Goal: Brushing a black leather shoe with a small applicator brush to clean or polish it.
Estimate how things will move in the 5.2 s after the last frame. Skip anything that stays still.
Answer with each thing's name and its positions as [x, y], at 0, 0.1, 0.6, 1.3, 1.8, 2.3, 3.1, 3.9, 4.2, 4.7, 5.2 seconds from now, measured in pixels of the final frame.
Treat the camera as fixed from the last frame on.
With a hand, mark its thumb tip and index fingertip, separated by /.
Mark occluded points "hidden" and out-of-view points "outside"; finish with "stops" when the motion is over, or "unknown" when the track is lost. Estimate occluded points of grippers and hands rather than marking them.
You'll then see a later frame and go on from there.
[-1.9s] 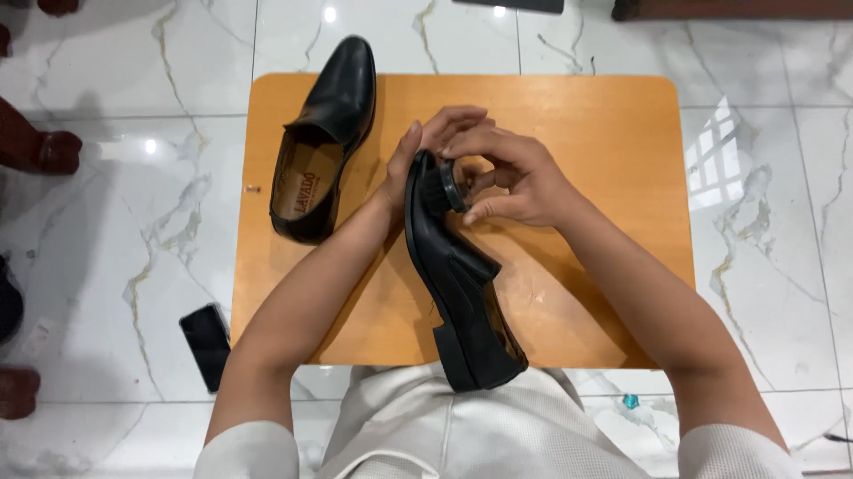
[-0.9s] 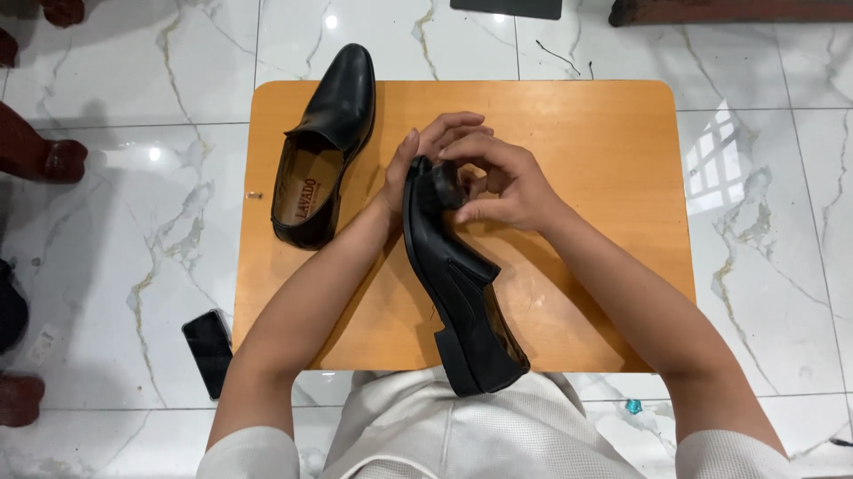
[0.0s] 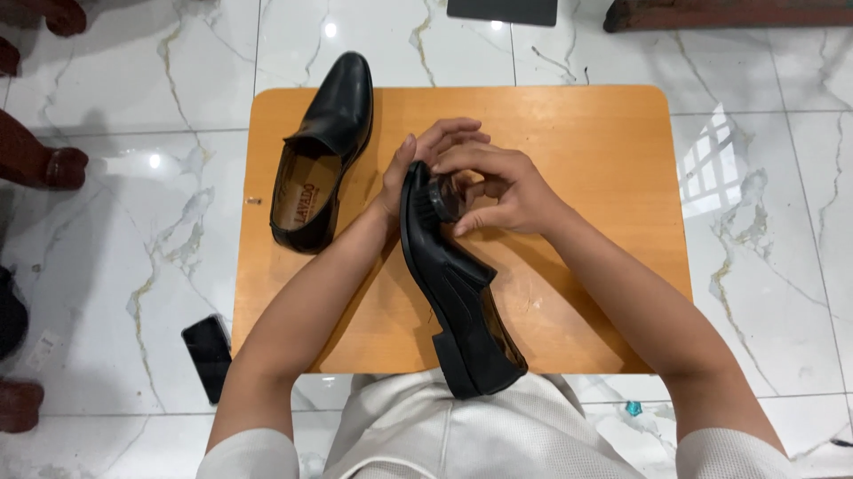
black leather loafer: [456, 285] [459, 288] [456, 289] [455, 298] [455, 299] [463, 297] [455, 214] [457, 216] [457, 218] [459, 226] [461, 229]
black oval shoe brush: [443, 198] [443, 181] [472, 248] [484, 272] [470, 250] [477, 185] [487, 143] [484, 159] [482, 146] [485, 130] [488, 129]
left hand: [409, 132]/[475, 123] [413, 134]/[475, 127] [411, 139]/[477, 130] [435, 155]/[481, 161] [443, 157]/[475, 163] [467, 170]/[454, 176] [438, 134]/[434, 102] [443, 141]/[437, 110] [449, 146]/[441, 110] [457, 153]/[449, 117] [463, 157]/[454, 122]
right hand: [450, 227]/[438, 167] [450, 209]/[440, 155] [501, 270]/[453, 221] [522, 282]/[464, 248] [496, 265]/[451, 222] [493, 206]/[474, 157] [477, 165]/[488, 108] [484, 172]/[480, 136] [491, 157]/[484, 122] [492, 134]/[512, 148] [491, 135]/[512, 147]

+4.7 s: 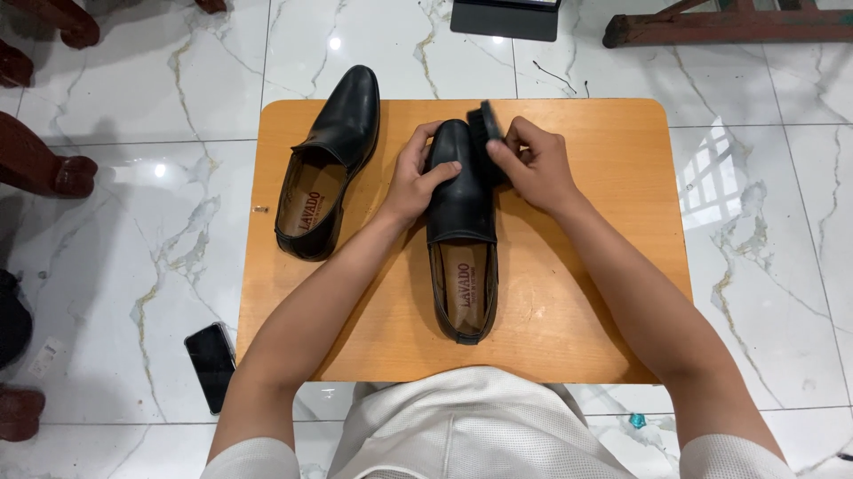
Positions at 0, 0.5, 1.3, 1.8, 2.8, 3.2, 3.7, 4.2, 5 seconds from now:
black leather loafer: [461, 233] [463, 236] [463, 237] [465, 239] [470, 247] stops
black oval shoe brush: [486, 138] [489, 138] [491, 135] [499, 135] [508, 149] [506, 132] [507, 146] [506, 134] [499, 140]
left hand: [459, 161]/[451, 126] [465, 165]/[456, 131] [468, 166]/[460, 131] [470, 168]/[463, 134] [481, 180]/[477, 144] stops
right hand: [493, 143]/[512, 156] [492, 143]/[513, 156] [488, 148]/[504, 115] [497, 133]/[498, 108] [513, 155]/[499, 124] [505, 139]/[501, 112] [512, 161]/[498, 115] [510, 148]/[502, 107] [506, 153]/[496, 114]

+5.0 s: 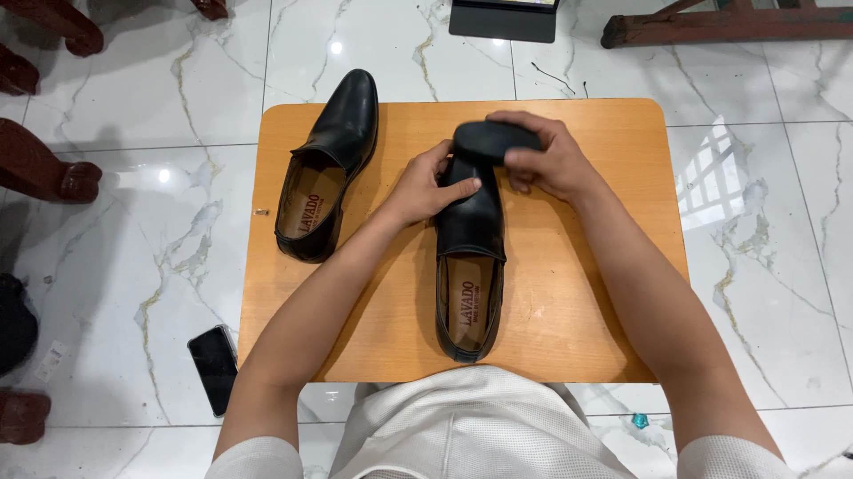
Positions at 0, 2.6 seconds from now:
black oval shoe brush: [496, 141] [481, 155]
right hand: [503, 153]/[493, 115] [695, 69]/[698, 16]

